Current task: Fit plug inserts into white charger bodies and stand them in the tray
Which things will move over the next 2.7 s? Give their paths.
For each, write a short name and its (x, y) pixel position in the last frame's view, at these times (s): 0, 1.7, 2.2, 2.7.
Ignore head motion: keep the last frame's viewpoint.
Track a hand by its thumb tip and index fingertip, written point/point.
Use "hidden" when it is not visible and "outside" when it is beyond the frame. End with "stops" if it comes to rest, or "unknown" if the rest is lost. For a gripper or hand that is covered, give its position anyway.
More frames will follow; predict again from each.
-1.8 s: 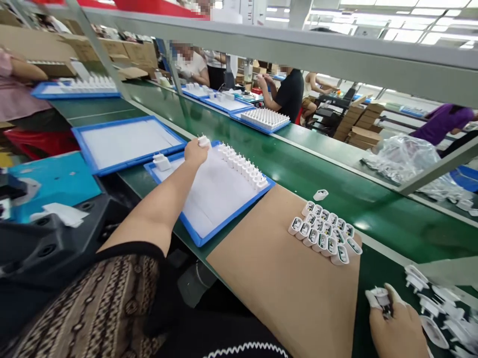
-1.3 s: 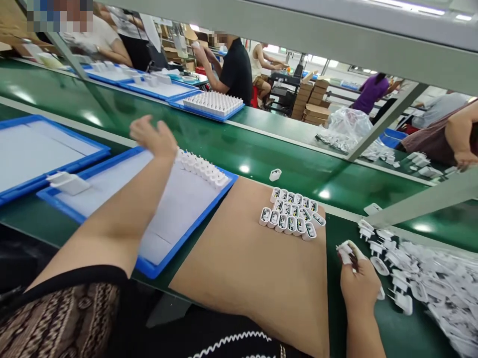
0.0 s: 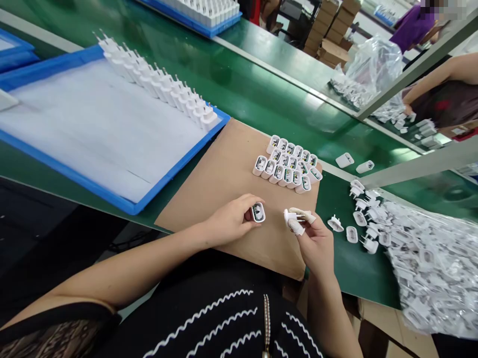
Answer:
white charger body: (258, 212) (38, 28) (99, 40) (93, 37)
white plug insert: (291, 218) (21, 9) (94, 26) (89, 27)
white plug insert: (335, 224) (336, 221) (334, 217) (324, 216)
left hand: (261, 226)/(264, 207) (77, 56)/(56, 39) (110, 45)/(95, 40) (285, 137)/(299, 125)
right hand: (291, 220)/(290, 210) (338, 224)/(338, 215) (334, 222)/(339, 213) (322, 217)/(322, 209)

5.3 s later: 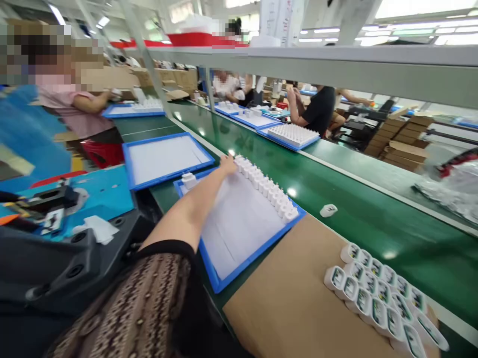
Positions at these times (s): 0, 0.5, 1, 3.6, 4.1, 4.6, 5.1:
white charger body: (329, 210) (338, 245) (359, 322) (284, 223) stops
white plug insert: hidden outside outside (284, 216) stops
left hand: (237, 162)/(232, 153) (325, 216)/(320, 206) (368, 332)/(371, 324) (376, 319)/(383, 288) (437, 316)/(458, 298) (473, 318)/(475, 302) outside

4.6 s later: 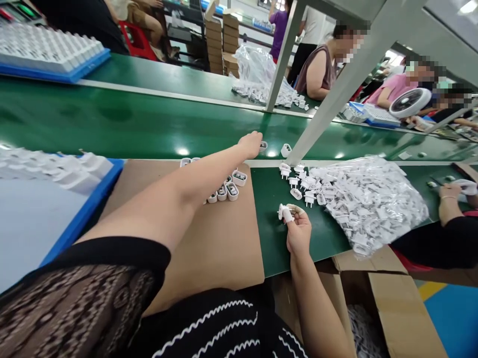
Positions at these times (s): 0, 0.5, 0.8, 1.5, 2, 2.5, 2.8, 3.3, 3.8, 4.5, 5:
white charger body: (262, 146) (211, 234) (202, 235) (207, 236) outside (50, 190) stops
white plug insert: (285, 212) (243, 226) (216, 232) (219, 231) outside (43, 184) stops
white charger body: (286, 150) (286, 150) (286, 150) (286, 150) (286, 150) (286, 150) (286, 150) (233, 130) (224, 220) (232, 220) (229, 220)
white plug insert: hidden hidden hidden hidden (296, 191) (287, 200) (268, 206) (263, 211) (259, 207) (207, 221) (209, 222)
left hand: (260, 152)/(261, 143) (220, 239)/(224, 229) (221, 238)/(222, 231) (220, 238)/(223, 232) (48, 206)/(33, 195) (64, 190)/(36, 173) (213, 152)/(210, 145) (230, 141)/(232, 130) (215, 228)/(219, 212) (219, 228)/(216, 227) (218, 227)/(217, 227)
right hand: (284, 209)/(287, 206) (249, 228)/(243, 220) (234, 231)/(213, 226) (231, 229)/(220, 237) (292, 191)/(303, 180) (288, 204)/(292, 196) (276, 212)/(273, 205) (277, 225)/(270, 214) (264, 213)/(256, 202) (223, 219)/(205, 215) (225, 220)/(212, 223)

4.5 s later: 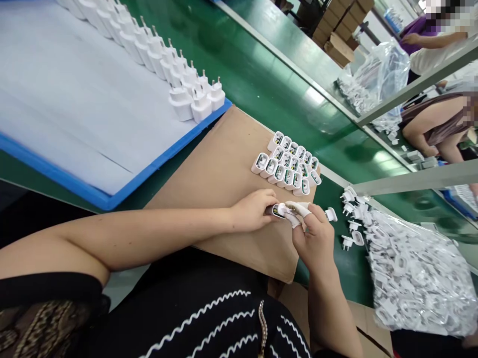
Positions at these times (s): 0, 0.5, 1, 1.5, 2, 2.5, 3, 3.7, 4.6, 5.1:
white charger body: (276, 210) (275, 209) (272, 210) (273, 209) (157, 84) (168, 101) stops
white plug insert: (284, 210) (281, 210) (281, 209) (280, 209) (154, 73) (166, 92) stops
white charger body: (260, 163) (260, 163) (260, 163) (260, 163) (260, 163) (260, 163) (253, 199) (251, 212) (210, 171) (164, 92)
white plug insert: (331, 215) (331, 215) (331, 215) (331, 215) (327, 217) (328, 220) (306, 226) (260, 213) (215, 167) (166, 84)
left hand: (282, 219)/(278, 216) (282, 218)/(279, 217) (280, 218)/(277, 217) (283, 222)/(278, 215) (166, 95)/(160, 92) (253, 169)/(269, 141) (261, 208)/(251, 198) (255, 219)/(259, 211) (214, 179)/(213, 162) (166, 103)/(167, 94)
right hand: (297, 217)/(286, 205) (297, 218)/(284, 214) (295, 218)/(280, 210) (292, 219)/(293, 201) (329, 226)/(334, 217) (327, 226)/(334, 212) (311, 234)/(305, 221) (269, 215)/(264, 210) (316, 232)/(342, 218) (346, 246)/(353, 239)

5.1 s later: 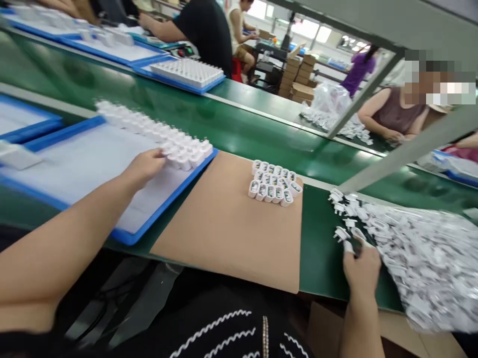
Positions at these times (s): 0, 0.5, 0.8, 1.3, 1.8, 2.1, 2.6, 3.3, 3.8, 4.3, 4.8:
white charger body: (254, 188) (251, 188) (246, 202) (251, 213) (248, 220) (247, 219) (249, 220) (153, 150) hidden hidden hidden
white plug insert: (342, 235) (322, 231) (288, 232) (263, 219) (248, 217) (248, 216) (252, 218) (153, 144) hidden hidden hidden
white charger body: (331, 174) (331, 174) (331, 174) (331, 174) (331, 174) (331, 174) (331, 174) (331, 174) (331, 174) (276, 161) (250, 222)
white plug insert: hidden hidden hidden hidden hidden hidden hidden (341, 224) (324, 222) (322, 247) (300, 227)
left hand: (167, 162)/(168, 156) (257, 195)/(259, 179) (254, 216)/(243, 199) (252, 224)/(249, 207) (251, 224)/(253, 217) (251, 224)/(253, 217) (252, 226)/(253, 219) (161, 153)/(157, 153) (243, 149)/(247, 146) (283, 169)/(283, 161) (252, 221)/(270, 214)
right hand: (344, 242)/(351, 235) (320, 236)/(321, 226) (284, 239)/(294, 225) (263, 225)/(264, 217) (255, 216)/(248, 210) (255, 215)/(249, 209) (259, 218)/(250, 214) (343, 229)/(342, 221) (321, 220)/(322, 215) (319, 247)/(319, 242) (304, 233)/(302, 219)

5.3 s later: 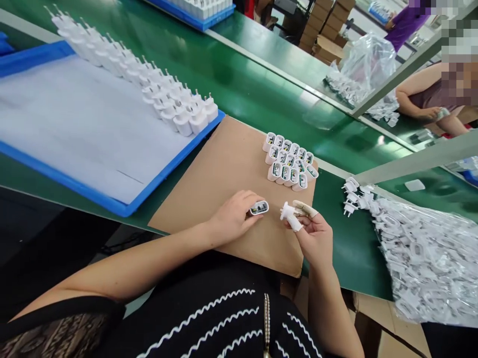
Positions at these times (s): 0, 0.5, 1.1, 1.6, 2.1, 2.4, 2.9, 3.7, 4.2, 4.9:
white charger body: (258, 208) (258, 207) (252, 208) (253, 208) (253, 206) (104, 88) (154, 92) hidden hidden hidden
white plug insert: (288, 212) (275, 211) (256, 207) (256, 206) (259, 206) (124, 87) (147, 86) hidden hidden hidden
white charger body: (275, 171) (275, 171) (275, 171) (275, 171) (275, 171) (275, 171) (275, 171) (268, 194) (266, 206) (259, 208)
white plug insert: hidden hidden hidden hidden hidden (349, 206) (344, 214) (306, 217) (285, 213) (263, 207)
left hand: (261, 213)/(265, 206) (260, 217)/(264, 204) (258, 215)/(258, 210) (258, 214)/(259, 211) (257, 217)/(258, 213) (147, 111)/(133, 103) (174, 95)/(149, 108) (269, 202)/(273, 184) (266, 215)/(268, 201) (263, 215)/(261, 209)
right hand: (289, 216)/(294, 202) (278, 213)/(276, 205) (264, 207)/(257, 200) (266, 205)/(260, 199) (265, 212)/(267, 194) (339, 207)/(357, 201) (341, 214)/(347, 208) (309, 229)/(305, 213) (285, 209)/(288, 199) (277, 212)/(266, 210)

